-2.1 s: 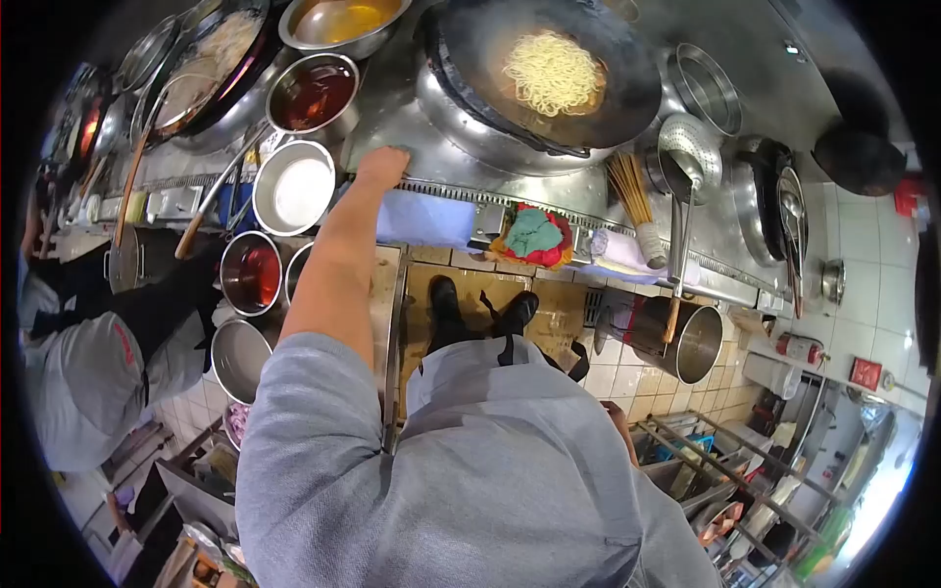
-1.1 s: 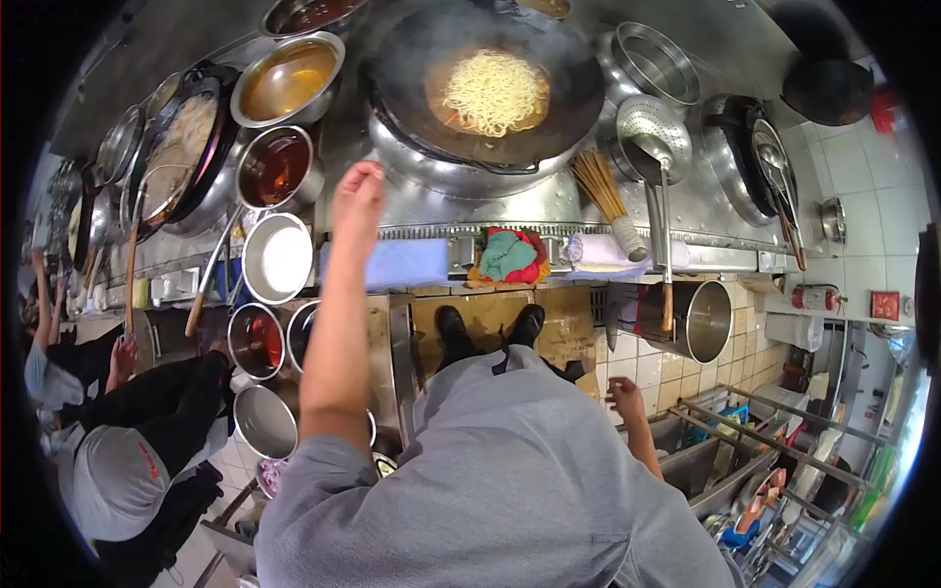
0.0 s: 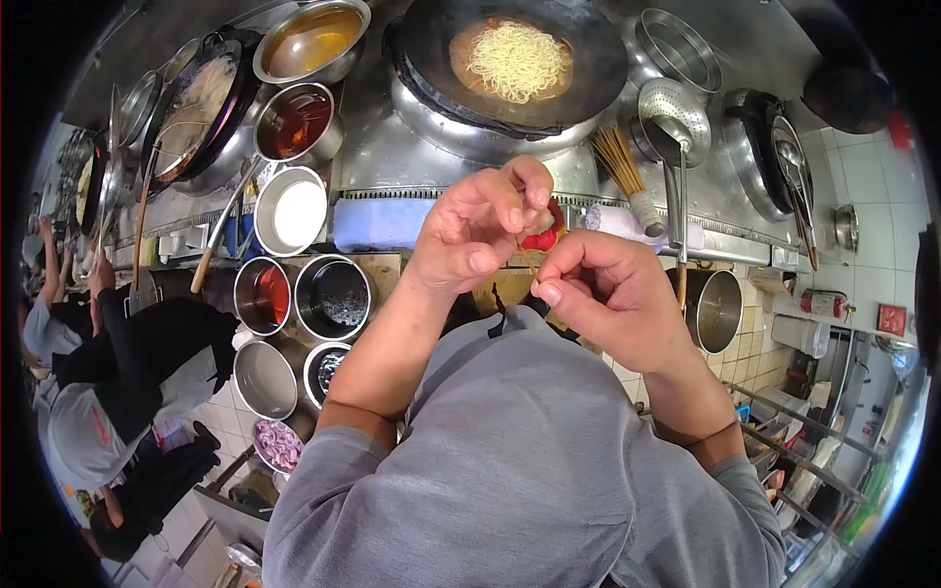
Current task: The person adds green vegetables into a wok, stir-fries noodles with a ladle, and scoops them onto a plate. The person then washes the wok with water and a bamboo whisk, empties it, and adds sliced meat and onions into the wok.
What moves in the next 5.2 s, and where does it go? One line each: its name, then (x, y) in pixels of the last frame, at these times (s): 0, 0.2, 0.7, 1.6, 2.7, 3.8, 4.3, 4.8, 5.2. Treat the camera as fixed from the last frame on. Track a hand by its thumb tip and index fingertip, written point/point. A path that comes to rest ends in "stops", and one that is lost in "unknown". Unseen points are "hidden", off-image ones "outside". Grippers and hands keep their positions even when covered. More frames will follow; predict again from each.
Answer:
orange towel: (499, 244) (499, 244) (499, 244) (499, 244) (499, 244) (500, 288) (504, 300) (496, 292) (504, 252)
thin bamboo splinter: (534, 273) (533, 273) (525, 277) (517, 284) hidden hidden hidden hidden hidden
left hand: (483, 271)/(501, 231) (497, 273)/(508, 237) (506, 263)/(498, 236) (500, 257)/(507, 239) (450, 185)/(460, 187) (502, 368)/(486, 369) (515, 367)/(504, 359) (499, 380)/(489, 379) (495, 449)/(492, 450)
right hand: (545, 290)/(547, 290) (544, 293)/(548, 293) (540, 299)/(531, 299) (526, 299)/(525, 307) (594, 285)/(596, 282) (624, 368)/(623, 367) (627, 421)/(625, 422) (585, 413)/(586, 409) (587, 428)/(589, 428)

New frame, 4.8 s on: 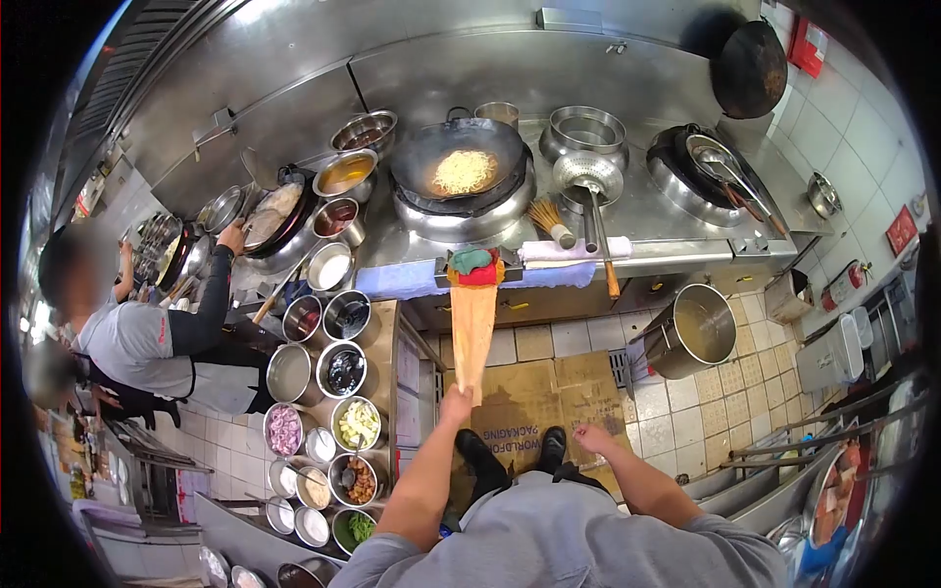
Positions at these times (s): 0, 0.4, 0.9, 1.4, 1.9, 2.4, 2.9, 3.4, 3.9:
orange towel: (472, 332) (477, 305) stops
left hand: (467, 384)/(464, 392) (483, 480)/(483, 486) (458, 475)/(457, 483) (471, 484)/(472, 487) (452, 488)/(451, 496) (375, 531)/(347, 515) (358, 535)/(345, 517) (374, 528)/(356, 523) (365, 535)/(349, 528)
right hand: (572, 435)/(576, 436) (594, 473)/(599, 474) (585, 456)/(588, 460) (596, 469)/(600, 473) (598, 463)/(596, 465) (593, 450)/(590, 454) (593, 456)/(591, 459) stops

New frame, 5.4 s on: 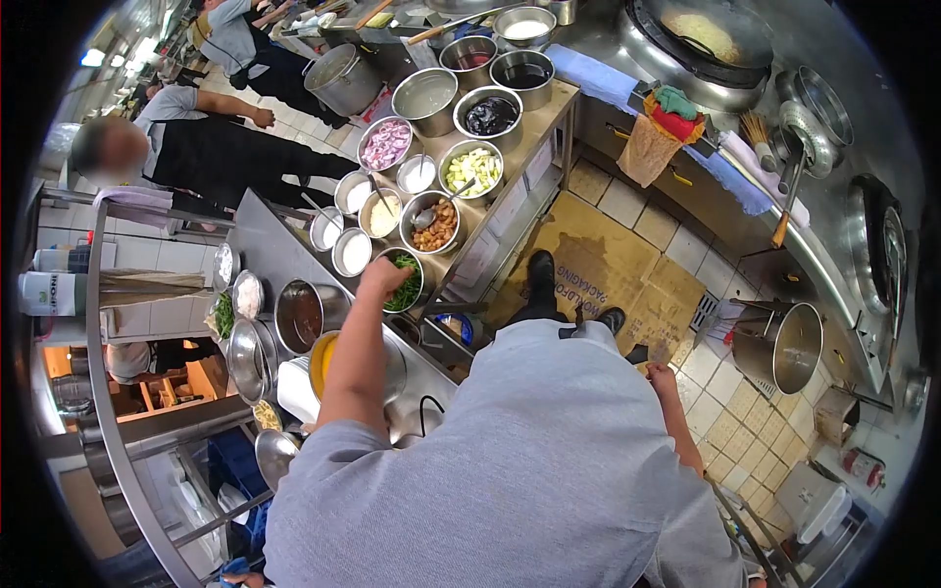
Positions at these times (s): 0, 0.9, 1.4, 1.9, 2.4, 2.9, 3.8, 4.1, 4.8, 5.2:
handful of green vegetables: hidden hidden hidden hidden (398, 284) (380, 268) (501, 179) (646, 40) outside (700, 31)
left hand: (412, 271)/(393, 282) (411, 292)/(403, 262) (404, 291)/(407, 267) (385, 277)/(386, 267) (401, 281)/(401, 269) (384, 277)/(380, 266) (540, 173)/(545, 157) (687, 37)/(685, 33) outside outside
right hand: (647, 363)/(645, 366) (647, 361)/(645, 363) (649, 373)/(648, 375) (653, 372)/(651, 373) (646, 363)/(645, 364) (649, 369)/(647, 371) (659, 352)/(657, 352) (700, 376)/(697, 378) (674, 370)/(672, 370) (684, 342)/(682, 344)

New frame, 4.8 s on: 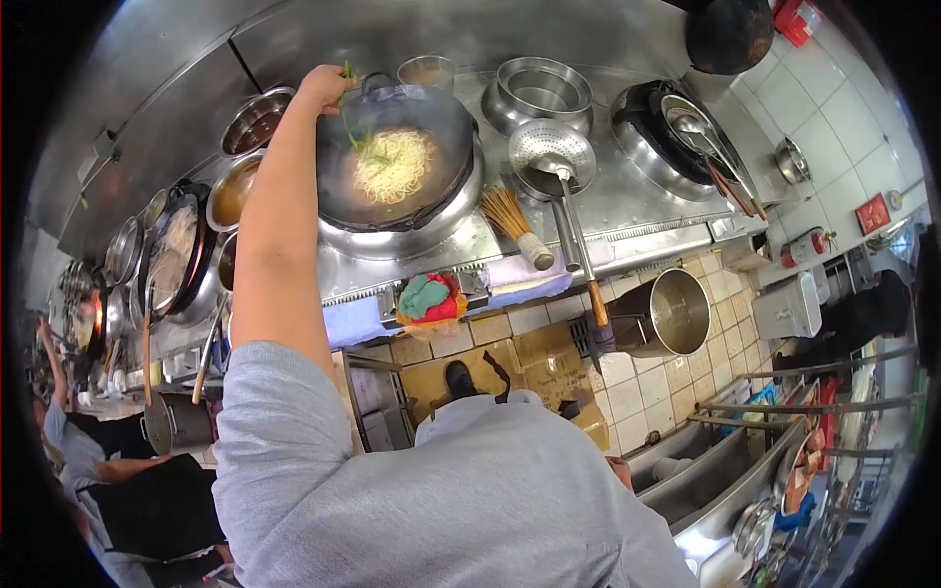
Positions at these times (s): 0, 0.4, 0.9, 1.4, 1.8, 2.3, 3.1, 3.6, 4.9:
green cloth: (423, 295) (423, 295) (423, 295) (423, 295) (423, 295) (426, 291) (365, 360) (366, 401) (380, 361)
metal ladle with wooden handle: (578, 235) (578, 235) (578, 235) (578, 235) (578, 235) (576, 235) (357, 164) (248, 217) (421, 166)
handful of green vegetables: (354, 118) (384, 160) stops
left hand: (357, 81)/(353, 82) (364, 112)/(354, 100) (363, 297)/(365, 297) (441, 321)/(443, 323) (422, 420)/(419, 422) (432, 309)/(412, 272) (363, 355)/(374, 350) (361, 402)/(364, 391) (380, 359)/(390, 353)
right hand: (603, 457)/(602, 457) (593, 442)/(592, 442) (588, 423)/(588, 425) (583, 358)/(582, 362) (586, 381)/(581, 386) (607, 313)/(591, 325) (407, 247)/(407, 221) (249, 242)/(253, 247) (455, 240)/(460, 215)

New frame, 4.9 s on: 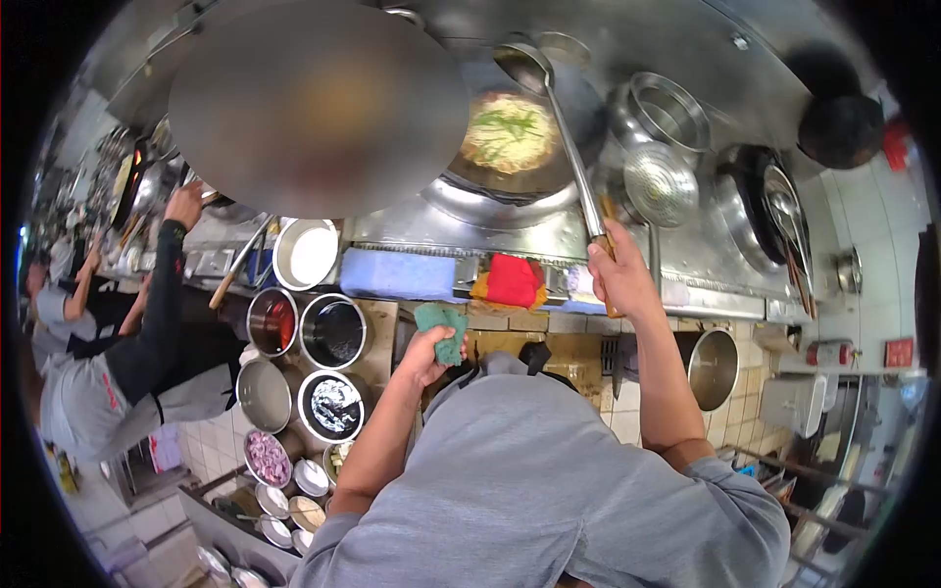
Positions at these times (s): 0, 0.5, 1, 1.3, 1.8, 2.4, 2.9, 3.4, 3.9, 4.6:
green cloth: (441, 329) (422, 345) (419, 340) (470, 230) (493, 195) (498, 198) (499, 262) (510, 224) (503, 220) (428, 362)
metal ladle with wooden handle: (570, 154) (374, 127) (501, 132) (573, 174) (588, 179) (595, 202) (575, 167) (613, 237) (593, 196) (589, 162)
left hand: (451, 331)/(459, 327) (427, 345)/(435, 339) (429, 336)/(433, 332) (466, 203)/(483, 219) (503, 183)/(504, 185) (510, 188)/(512, 193) (513, 251)/(513, 256) (521, 203)/(530, 211) (519, 207)/(521, 212) (447, 373)/(437, 359)
right hand: (590, 247)/(596, 221) (382, 165)/(383, 158) (541, 226)/(547, 189) (617, 268)/(617, 233) (628, 246)/(628, 216) (656, 319)/(652, 269) (626, 248)/(621, 208) (701, 327)/(684, 279) (657, 297)/(652, 255) (612, 232)/(610, 211)

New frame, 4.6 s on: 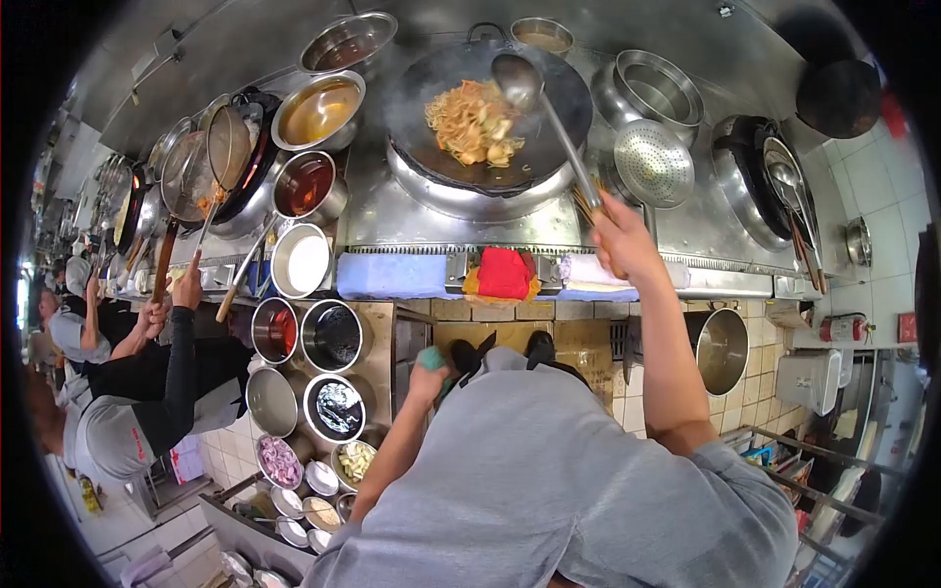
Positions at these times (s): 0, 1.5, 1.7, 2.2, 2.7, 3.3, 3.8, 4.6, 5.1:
green cloth: (429, 359) (487, 188) (497, 237) (497, 244) (497, 219) (483, 192) (423, 381) (443, 283) (483, 187)
metal ladle with wooden handle: (568, 147) (575, 212) (588, 221) (559, 165) (558, 174) (581, 185) (567, 132) (552, 119) (561, 200)
left hand: (446, 369)/(437, 356) (495, 180)/(497, 183) (506, 212)/(513, 214) (509, 230)/(510, 232) (507, 204)/(514, 213) (486, 172)/(490, 184) (437, 393)/(432, 386) (449, 272)/(457, 272) (489, 173)/(493, 177)
right hand: (594, 218)/(592, 196) (648, 320)/(643, 263) (685, 310)/(668, 262) (641, 247)/(627, 199) (632, 235)/(616, 202) (646, 281)/(644, 246) (586, 194)/(585, 179) (565, 166)/(566, 158) (631, 310)/(628, 267)

